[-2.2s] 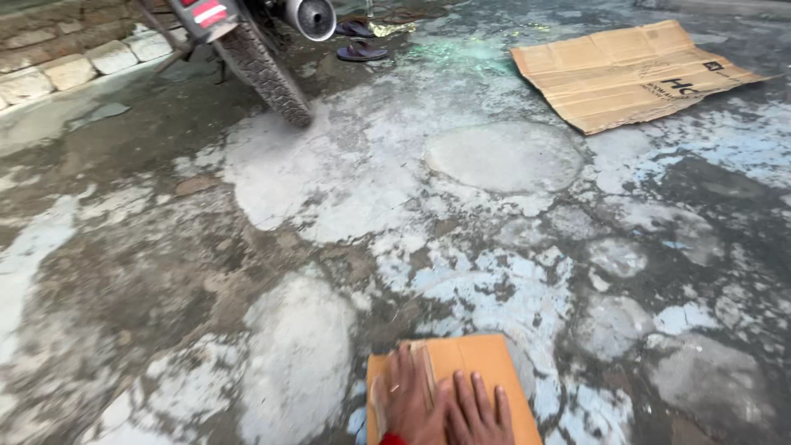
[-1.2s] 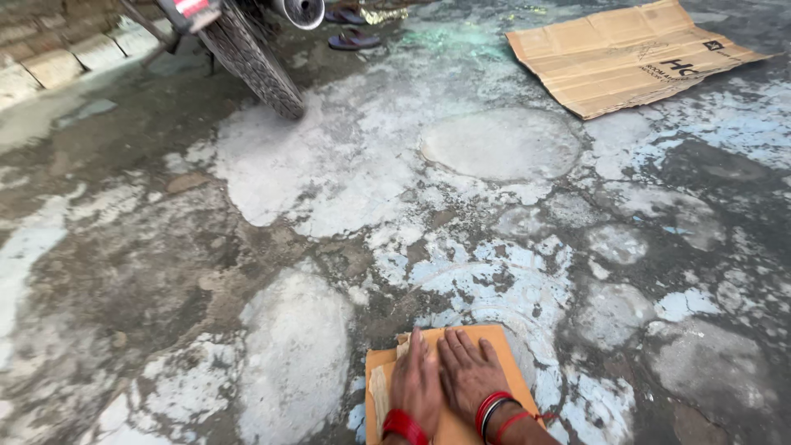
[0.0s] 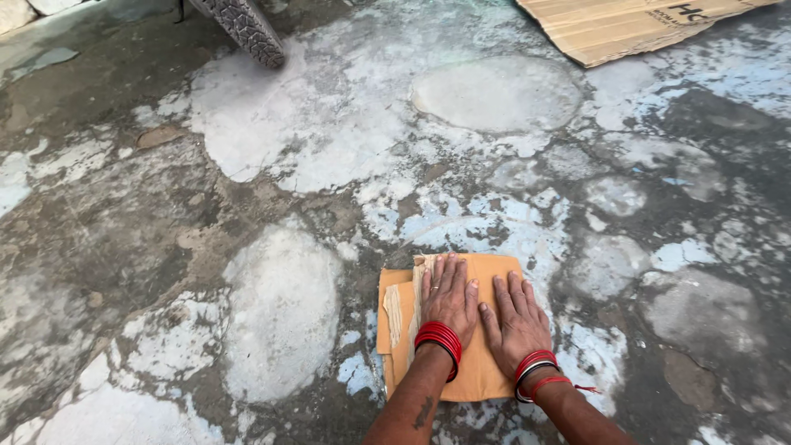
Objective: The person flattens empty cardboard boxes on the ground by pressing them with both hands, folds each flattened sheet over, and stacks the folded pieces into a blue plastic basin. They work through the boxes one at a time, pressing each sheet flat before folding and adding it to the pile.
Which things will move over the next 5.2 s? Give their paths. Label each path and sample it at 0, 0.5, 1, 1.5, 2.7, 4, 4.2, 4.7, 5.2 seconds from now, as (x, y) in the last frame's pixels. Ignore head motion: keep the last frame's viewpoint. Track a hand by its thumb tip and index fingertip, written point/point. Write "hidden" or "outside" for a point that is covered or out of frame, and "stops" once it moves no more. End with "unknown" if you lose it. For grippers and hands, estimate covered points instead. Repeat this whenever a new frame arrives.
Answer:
small folded orange-brown cardboard: (457, 328) (460, 322) (446, 352) (455, 350) outside outside outside outside outside
left hand: (475, 281)/(462, 255) (462, 282)/(444, 251) (500, 328)/(488, 287) (495, 336)/(490, 299) outside outside outside outside outside
right hand: (484, 307)/(502, 275) (498, 314)/(516, 318) (498, 361)/(501, 351) (497, 369)/(519, 360) outside outside outside outside unknown

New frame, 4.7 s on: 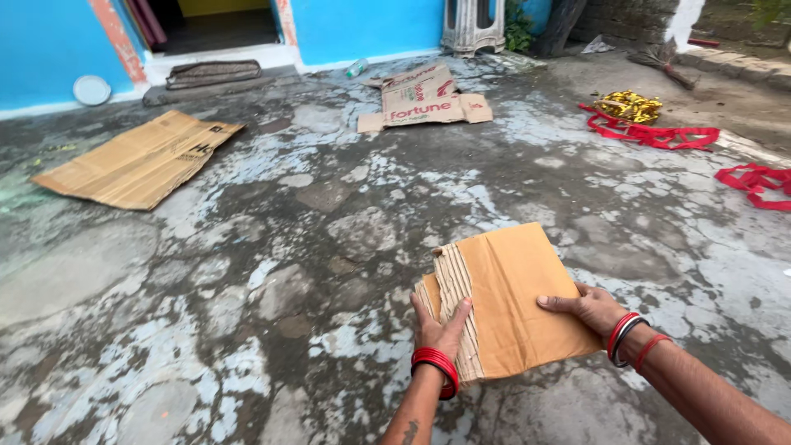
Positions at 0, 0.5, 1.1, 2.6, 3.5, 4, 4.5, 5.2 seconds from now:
small folded orange-brown cardboard: (507, 303) (552, 313) (776, 288) outside outside outside outside outside
left hand: (469, 302)/(406, 293) (506, 314)/(475, 297) (655, 267)/(589, 255) outside outside outside outside outside
right hand: (542, 301)/(547, 296) (595, 311)/(591, 306) outside outside outside outside outside outside

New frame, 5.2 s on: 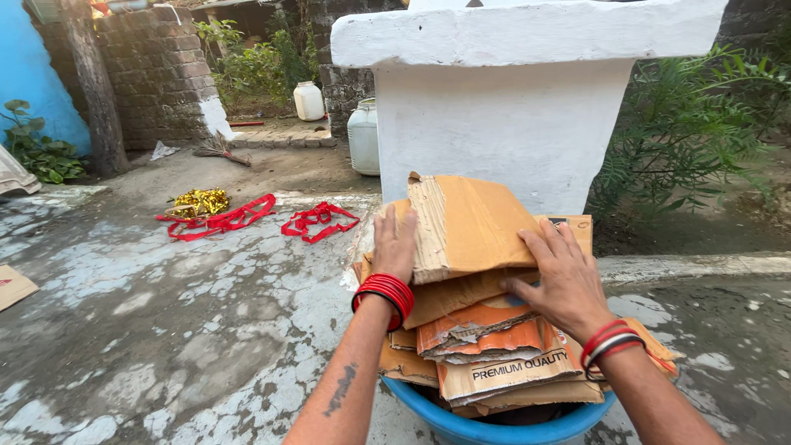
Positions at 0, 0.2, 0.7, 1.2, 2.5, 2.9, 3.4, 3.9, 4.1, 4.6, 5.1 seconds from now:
small folded orange-brown cardboard: (460, 241) (455, 240) (478, 235) (464, 242) (432, 234) (437, 247) (437, 247) (437, 247) (437, 247) (437, 247) hidden
left hand: (415, 202)/(386, 198) (413, 220)/(372, 225) (396, 259)/(360, 247) (388, 266)/(366, 250) (399, 201)/(369, 190) (379, 190)/(352, 186) (339, 269)/(312, 250) (270, 341)/(248, 303) (234, 364)/(214, 319) outside/(25, 397) outside
right hand: (507, 288)/(523, 231) (522, 269)/(500, 224) (527, 221)/(543, 199) (506, 205)/(519, 170) (436, 274)/(446, 225) (421, 265)/(446, 195) (348, 321)/(343, 264) (288, 347)/(277, 295) (261, 356)/(249, 304) (111, 428)/(91, 372) outside

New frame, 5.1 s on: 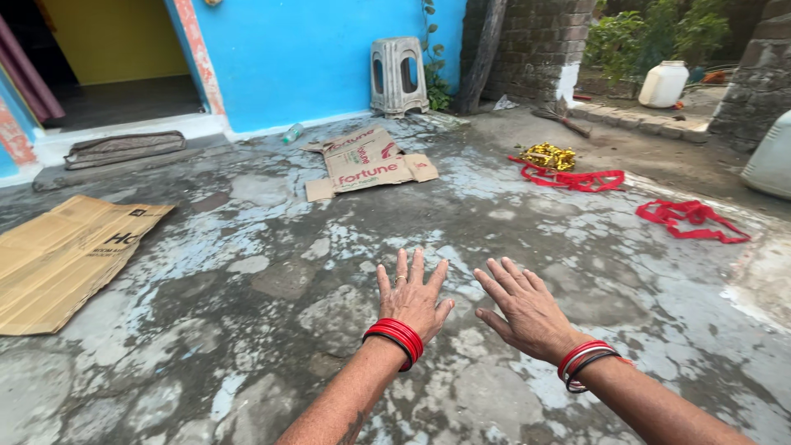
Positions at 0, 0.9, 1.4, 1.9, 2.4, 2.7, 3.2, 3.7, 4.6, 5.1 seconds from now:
left hand: (451, 302)/(444, 259) (384, 312)/(374, 270) (376, 329)/(363, 281) (330, 333)/(311, 290) (348, 331)/(327, 290) (341, 302)/(319, 260) (305, 253)/(276, 203) (245, 192)/(213, 131) outside outside
right hand: (479, 314)/(478, 271) (404, 314)/(402, 272) (389, 317)/(384, 275) (351, 331)/(347, 291) (368, 326)/(368, 288) (379, 296)/(380, 259) (374, 237)/(378, 197) (329, 138)/(328, 89) (182, 102)/(193, 65) (92, 65)/(115, 46)

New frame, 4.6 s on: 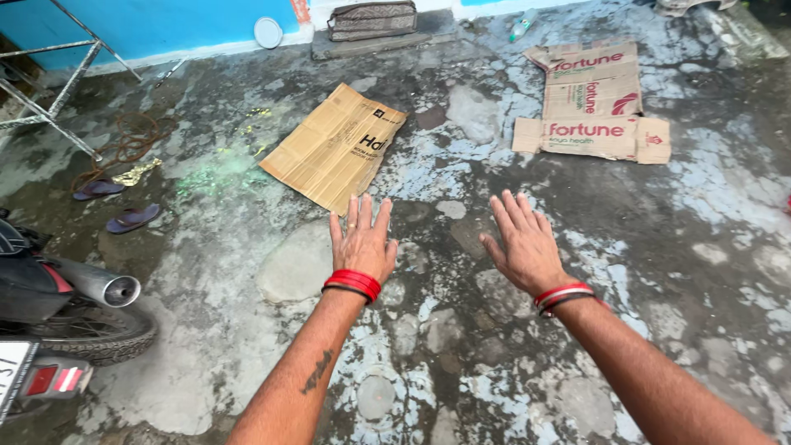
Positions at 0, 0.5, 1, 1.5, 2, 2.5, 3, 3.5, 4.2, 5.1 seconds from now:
left hand: (392, 244)/(385, 201) (368, 188)/(350, 151) (354, 168)/(343, 132) (315, 170)/(306, 134) (260, 164)/(253, 130) (269, 158)/(261, 127) (273, 150)/(267, 126) (293, 177)/(290, 156) (318, 203)/(313, 185) (364, 209)/(363, 194)
right hand: (484, 239)/(496, 199) (435, 177)/(445, 144) (414, 149)/(421, 118) (373, 154)/(378, 121) (334, 159)/(335, 124) (326, 151)/(326, 119) (330, 149)/(328, 122) (337, 177)/(338, 152) (341, 209)/(336, 188) (375, 194)/(370, 173)

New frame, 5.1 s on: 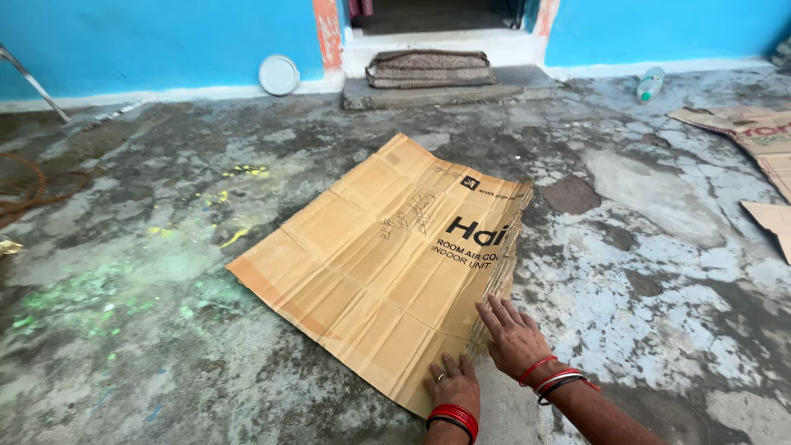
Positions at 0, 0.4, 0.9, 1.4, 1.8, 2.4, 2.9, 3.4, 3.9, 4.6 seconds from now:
large tan cardboard sheet with black 'Hai' print: (393, 266) (398, 290) (416, 294) (415, 305) (524, 318) (773, 438) outside outside hidden hidden
left hand: (467, 381)/(460, 341) (390, 417)/(412, 385) (276, 425)/(293, 399) (315, 441)/(354, 412) (393, 412)/(433, 400) (544, 413)/(581, 417) outside outside outside outside
right hand: (491, 344)/(479, 298) (469, 325)/(475, 290) (461, 370)/(451, 332) (493, 391)/(465, 363) (606, 423)/(574, 403) outside outside unknown

